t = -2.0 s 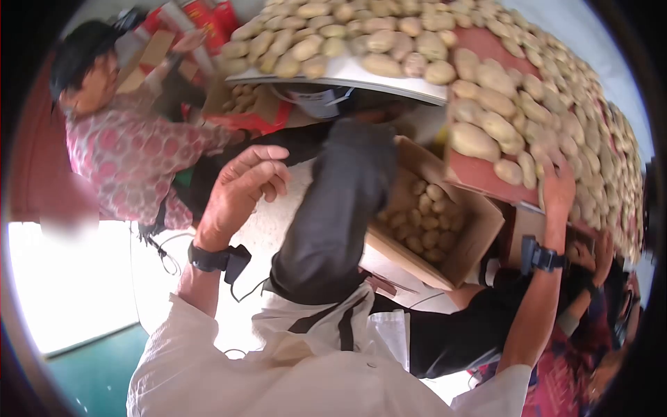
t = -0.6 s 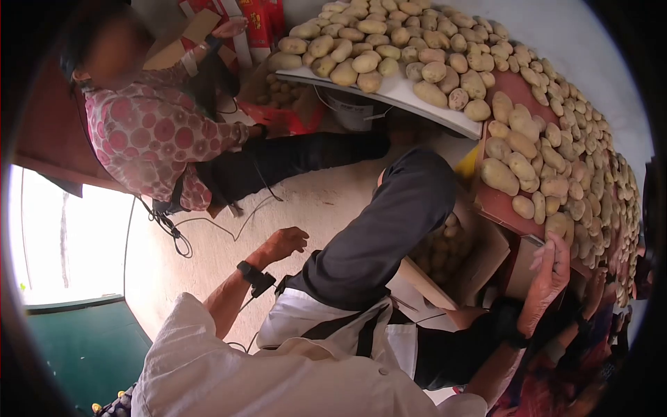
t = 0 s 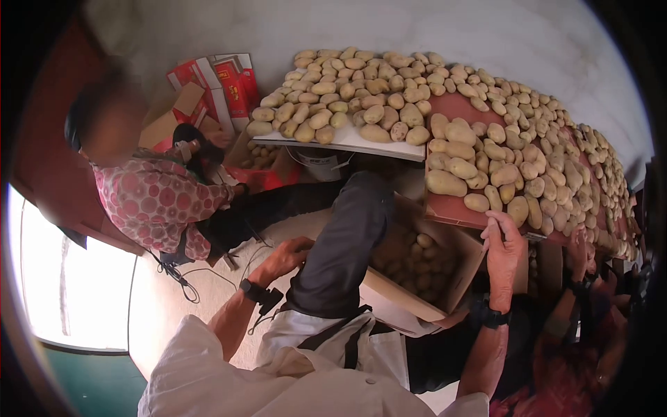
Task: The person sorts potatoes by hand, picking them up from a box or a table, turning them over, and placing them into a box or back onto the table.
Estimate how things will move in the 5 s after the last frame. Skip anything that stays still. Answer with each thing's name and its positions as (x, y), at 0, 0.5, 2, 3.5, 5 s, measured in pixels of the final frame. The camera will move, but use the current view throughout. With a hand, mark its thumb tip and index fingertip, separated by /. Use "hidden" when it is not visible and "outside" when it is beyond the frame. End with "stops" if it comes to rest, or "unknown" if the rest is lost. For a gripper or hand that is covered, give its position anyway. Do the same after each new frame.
left hand: (312, 255)/(317, 247) (303, 252)/(309, 246) (322, 248)/(329, 232) (448, 128)/(455, 129) (424, 93)/(431, 94)
right hand: (492, 221)/(489, 214) (462, 256)/(464, 245) (484, 236)/(482, 227) (422, 263)/(424, 254) (433, 260)/(435, 256)

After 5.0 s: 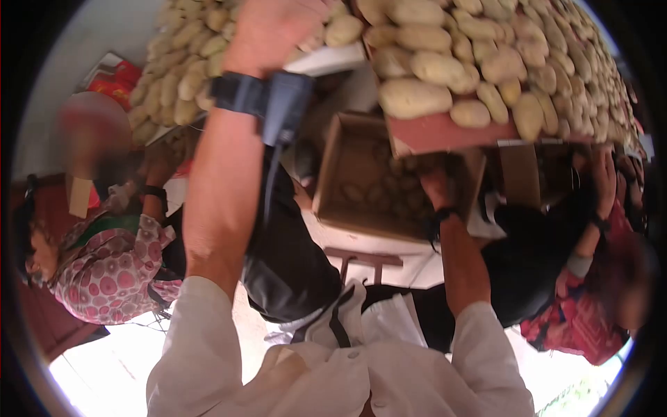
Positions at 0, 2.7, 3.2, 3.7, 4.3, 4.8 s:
right hand: (421, 174)/(422, 168) (438, 171)/(438, 167) (426, 178)/(428, 173) (420, 181)/(426, 177) (405, 180)/(412, 160) (421, 186)/(424, 182)

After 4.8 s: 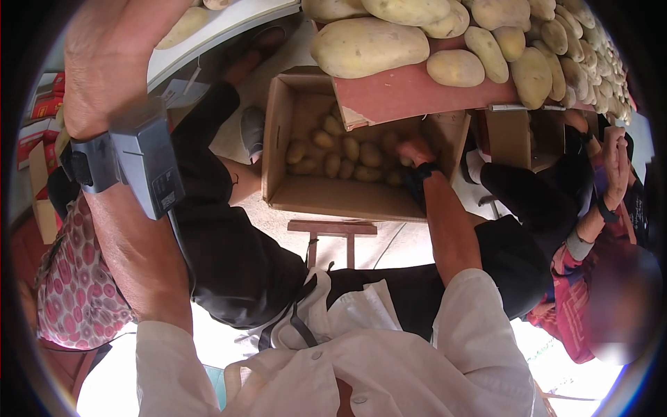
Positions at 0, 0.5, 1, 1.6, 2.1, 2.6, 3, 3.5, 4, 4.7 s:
plump oval potato: hidden hidden hidden (392, 171) (419, 185) (590, 83) hidden outside hidden hidden
right hand: (393, 144)/(397, 140) (394, 135)/(398, 124) (367, 158)/(372, 148) (377, 163)/(383, 137) (427, 216)/(417, 174) (580, 114)/(578, 53) unknown

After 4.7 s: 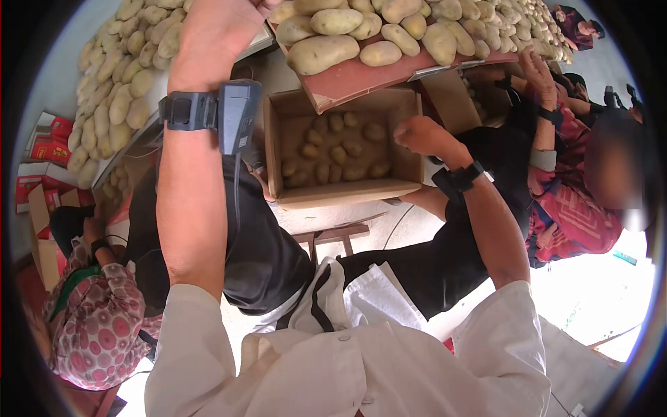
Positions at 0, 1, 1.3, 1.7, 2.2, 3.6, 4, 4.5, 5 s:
large yellow knobbly potato: (379, 169) (379, 173) (376, 173) (379, 172) (364, 171) outside outside stops
right hand: (399, 137)/(402, 140) (378, 168)/(376, 163) (375, 171)/(375, 168) (375, 172)/(375, 166) (363, 183)/(353, 168) (421, 1)/outside (409, 10)/outside (402, 8)/outside outside

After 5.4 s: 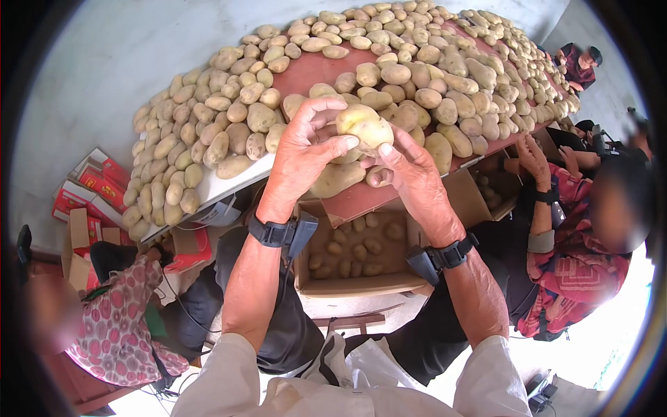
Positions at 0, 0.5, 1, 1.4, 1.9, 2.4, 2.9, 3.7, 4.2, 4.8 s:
large yellow knobbly potato: (364, 128) (363, 127) (363, 129) (365, 132) (397, 126) (369, 89) (351, 83) hidden hidden hidden
left hand: (355, 142)/(344, 103) (356, 140)/(339, 106) (357, 135)/(347, 102) (352, 130)/(350, 108) (323, 117)/(324, 113) (331, 135)/(330, 131) (316, 140)/(316, 134) (313, 135)/(313, 140) (315, 137)/(318, 140) (320, 135)/(319, 137)
right hand: (385, 147)/(375, 126) (387, 145)/(372, 129) (391, 140)/(369, 135) (386, 143)/(367, 141) (412, 128)/(400, 136) (372, 85)/(376, 97) (368, 81)/(375, 89) (391, 258)/(392, 257) (382, 242)/(379, 229) (391, 234)/(392, 229)

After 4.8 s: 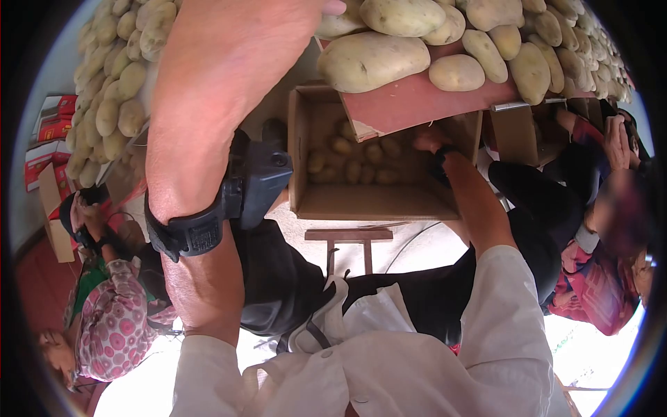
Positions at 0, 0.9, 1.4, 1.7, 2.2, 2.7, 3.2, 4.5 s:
round tan potato: (421, 141) (405, 202) (536, 89) outside outside hidden hidden hidden
left hand: outside outside outside outside outside outside outside/(351, 2) outside
right hand: (414, 138)/(415, 130) (397, 210)/(391, 184) (557, 111)/(529, 54) outside outside (483, 175)/(471, 158) (405, 160)/(401, 145) (321, 179)/(322, 165)

